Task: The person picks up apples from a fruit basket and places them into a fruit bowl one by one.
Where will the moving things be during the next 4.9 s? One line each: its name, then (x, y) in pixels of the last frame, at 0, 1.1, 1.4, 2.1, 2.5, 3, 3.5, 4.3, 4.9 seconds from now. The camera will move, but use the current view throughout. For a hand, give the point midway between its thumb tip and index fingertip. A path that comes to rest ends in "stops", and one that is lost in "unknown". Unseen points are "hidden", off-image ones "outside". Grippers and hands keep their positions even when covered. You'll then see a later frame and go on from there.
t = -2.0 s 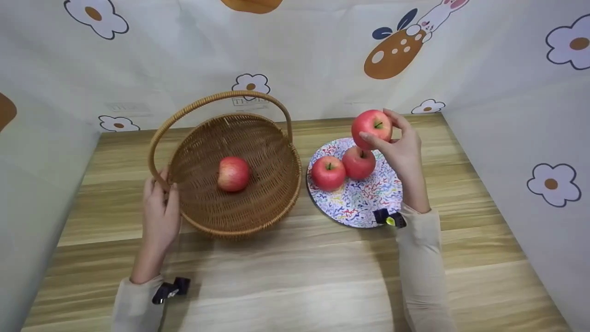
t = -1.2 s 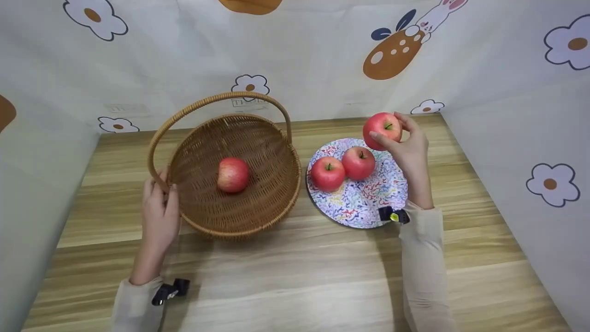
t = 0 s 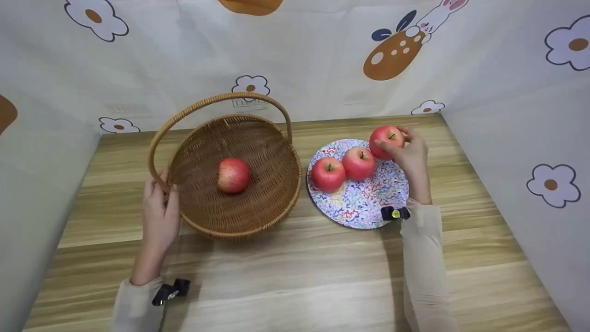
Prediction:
right hand: (384, 137) (382, 144) (380, 147) (382, 145) (384, 144) (387, 141) (388, 135) (383, 131) (370, 131)

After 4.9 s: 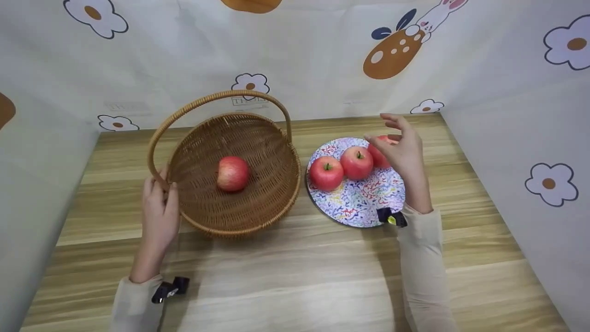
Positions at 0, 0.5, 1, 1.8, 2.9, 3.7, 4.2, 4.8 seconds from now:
right hand: (370, 130) (359, 133) (337, 138) (302, 150) (264, 162) (247, 168) (240, 167) (232, 167)

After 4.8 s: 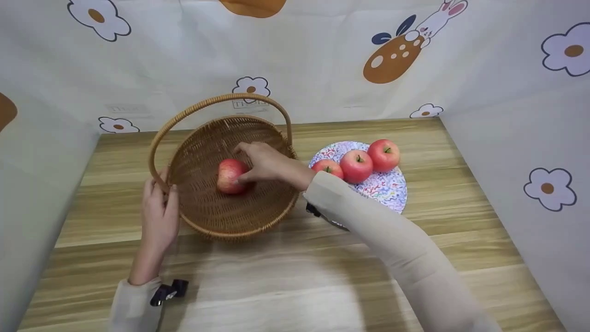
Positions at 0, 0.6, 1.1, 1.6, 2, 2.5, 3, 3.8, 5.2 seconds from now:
red apple: (233, 176) (233, 177) (234, 177) (239, 178) (244, 179) stops
right hand: (232, 170) (223, 172) (222, 177) (229, 178) (234, 178) (234, 183) stops

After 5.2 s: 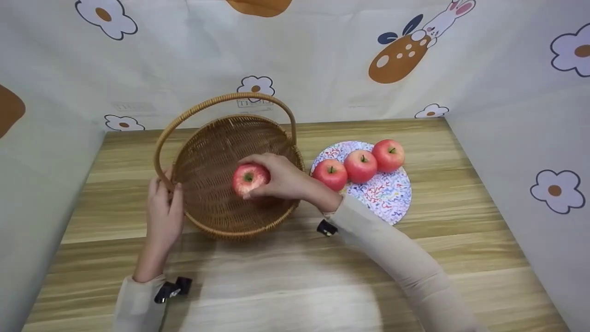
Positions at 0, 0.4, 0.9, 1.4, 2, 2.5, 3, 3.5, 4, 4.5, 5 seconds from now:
red apple: (251, 181) (252, 181) (256, 181) (260, 181) (267, 183) (275, 183) (284, 183) (296, 184) (304, 187) (314, 188) (324, 186)
right hand: (241, 182) (239, 182) (244, 181) (247, 182) (255, 184) (263, 184) (273, 184) (286, 186) (295, 189) (306, 190) (316, 187)

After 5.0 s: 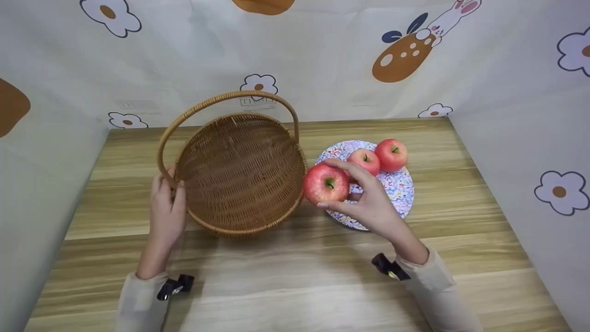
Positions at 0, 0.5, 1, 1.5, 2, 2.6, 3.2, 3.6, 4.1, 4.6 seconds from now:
red apple: (326, 185) (332, 184) (338, 181) (348, 183) (355, 185) (361, 187) (365, 188) (364, 189) (364, 192) (363, 194)
right hand: (318, 186) (324, 185) (333, 184) (341, 184) (350, 184) (354, 186) (359, 188) stops

